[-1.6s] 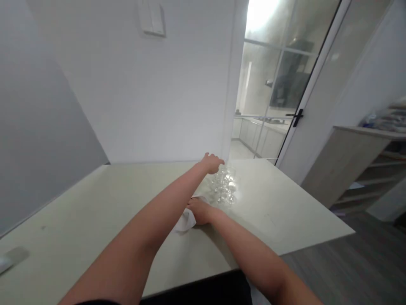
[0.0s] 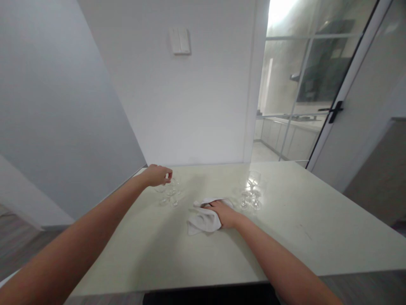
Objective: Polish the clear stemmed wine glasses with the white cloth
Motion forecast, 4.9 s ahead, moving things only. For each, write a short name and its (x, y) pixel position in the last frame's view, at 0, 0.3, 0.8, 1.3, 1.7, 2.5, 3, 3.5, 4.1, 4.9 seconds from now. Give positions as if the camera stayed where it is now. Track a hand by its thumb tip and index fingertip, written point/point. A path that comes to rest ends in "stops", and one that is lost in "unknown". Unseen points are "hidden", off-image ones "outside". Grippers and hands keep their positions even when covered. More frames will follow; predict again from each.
white cloth: (206, 218) (206, 218) (206, 218) (206, 218) (206, 218) (206, 218) (206, 218) (211, 208) stops
bunch of clear wine glasses: (251, 191) (251, 191) (251, 191) (251, 191) (251, 191) (246, 192) (212, 180) (167, 220) (155, 212) (158, 212)
left hand: (169, 181)/(168, 181) (172, 181)/(168, 180) (174, 180)/(168, 177) (194, 179)/(193, 170) (239, 180)/(254, 180) (242, 183)/(246, 185) (207, 174)/(210, 176) (164, 203)/(164, 206) (153, 206)/(155, 207) (161, 202)/(156, 203)
right hand: (212, 228)/(202, 211) (212, 228)/(201, 210) (212, 228)/(200, 209) (212, 228)/(200, 208) (212, 227)/(202, 209) (212, 225)/(202, 210) (214, 228)/(200, 208) (214, 218)/(209, 199) stops

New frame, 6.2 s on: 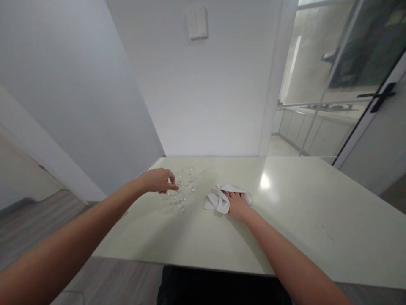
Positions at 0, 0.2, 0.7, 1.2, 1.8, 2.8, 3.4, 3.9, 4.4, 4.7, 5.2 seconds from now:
white cloth: (223, 199) (223, 199) (223, 199) (223, 199) (223, 199) (223, 199) (226, 195) (230, 196) (243, 195) (238, 196) (232, 193)
clear stemmed wine glass: (190, 178) (190, 178) (190, 178) (188, 174) (187, 163) (207, 167) (210, 181) (224, 187) (237, 184) (233, 185) (227, 188)
left hand: (180, 188)/(172, 189) (180, 189)/(175, 182) (196, 164)/(185, 160) (195, 165)/(188, 163) (192, 148)/(186, 141) (198, 151)/(220, 154) (209, 169)/(224, 172) (227, 178)/(229, 178) (241, 187)/(242, 178) (232, 180)/(230, 177) (224, 177)/(225, 184)

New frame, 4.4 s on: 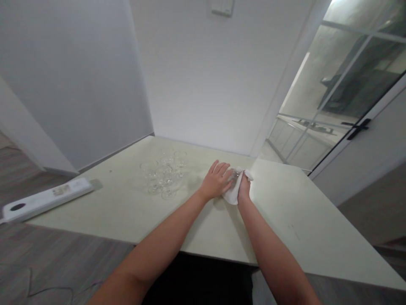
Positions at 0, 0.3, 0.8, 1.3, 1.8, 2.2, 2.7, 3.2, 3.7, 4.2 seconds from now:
white cloth: (234, 189) (230, 189) (227, 184) (232, 191) (231, 190) (230, 183) (231, 184) (231, 186) (230, 178) (228, 193)
clear stemmed wine glass: (232, 177) (229, 177) (222, 179) (226, 179) (224, 179) (224, 178) (224, 183) (222, 181) (224, 176) (224, 184)
left hand: (232, 181)/(234, 173) (224, 173)/(223, 170) (215, 169)/(215, 176) (221, 170)/(219, 171) (215, 166)/(214, 170) (215, 164)/(218, 165) (216, 167)/(216, 175) (213, 167)/(214, 173) (215, 167)/(216, 172) (221, 173)/(219, 175)
right hand: (243, 171)/(237, 173) (237, 169)/(231, 172) (221, 186)/(223, 173) (231, 171)/(229, 176) (228, 174)/(227, 175) (228, 177)/(229, 171) unknown

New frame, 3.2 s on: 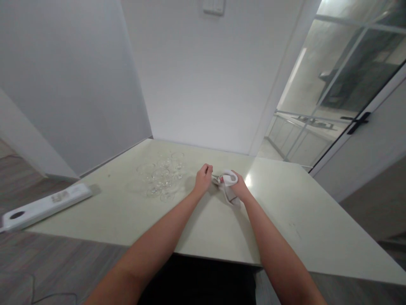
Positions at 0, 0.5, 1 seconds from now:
white cloth: (230, 186) (228, 177) (227, 193)
left hand: (212, 167)/(213, 174) (214, 167)/(215, 172) (220, 173)/(218, 175)

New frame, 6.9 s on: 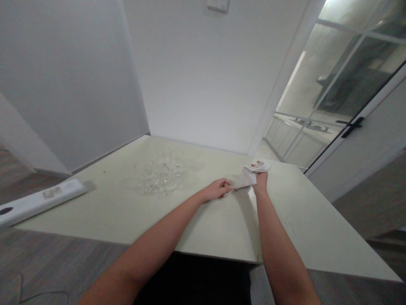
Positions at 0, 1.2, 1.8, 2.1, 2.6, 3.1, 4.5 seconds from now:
white cloth: (251, 174) (249, 182) (245, 178) (254, 176) (244, 181) (256, 179) hidden
clear stemmed wine glass: (241, 182) (240, 178) (235, 171) (230, 165) (233, 170) (249, 180) (257, 175)
left hand: (233, 189)/(231, 188) (240, 188)/(239, 192) (230, 177)/(229, 184) (227, 175)/(227, 183) (228, 177)/(227, 183) (233, 185)/(230, 178) (192, 167)/(181, 166)
right hand: (248, 169)/(255, 162) (249, 168)/(248, 167) (247, 167)/(240, 165) (255, 166)/(253, 162) (240, 172)/(244, 160) (258, 172)/(262, 163) unknown

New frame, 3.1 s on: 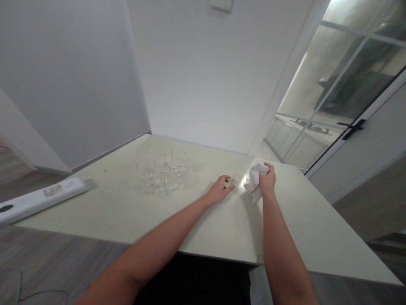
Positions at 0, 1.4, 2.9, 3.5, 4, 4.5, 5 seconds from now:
white cloth: (256, 180) hidden (233, 179) (247, 179) (231, 187) stops
clear stemmed wine glass: (249, 180) (258, 176) stops
clear stemmed wine glass: (173, 163) (177, 164) (205, 161) (224, 172) (225, 179) (223, 178) (223, 176)
left hand: (234, 186)/(231, 179) (193, 167)/(182, 166) (210, 162)/(202, 160) (229, 179)/(222, 173) (225, 188)/(225, 181) (222, 173)/(219, 178) (220, 169)/(218, 174)

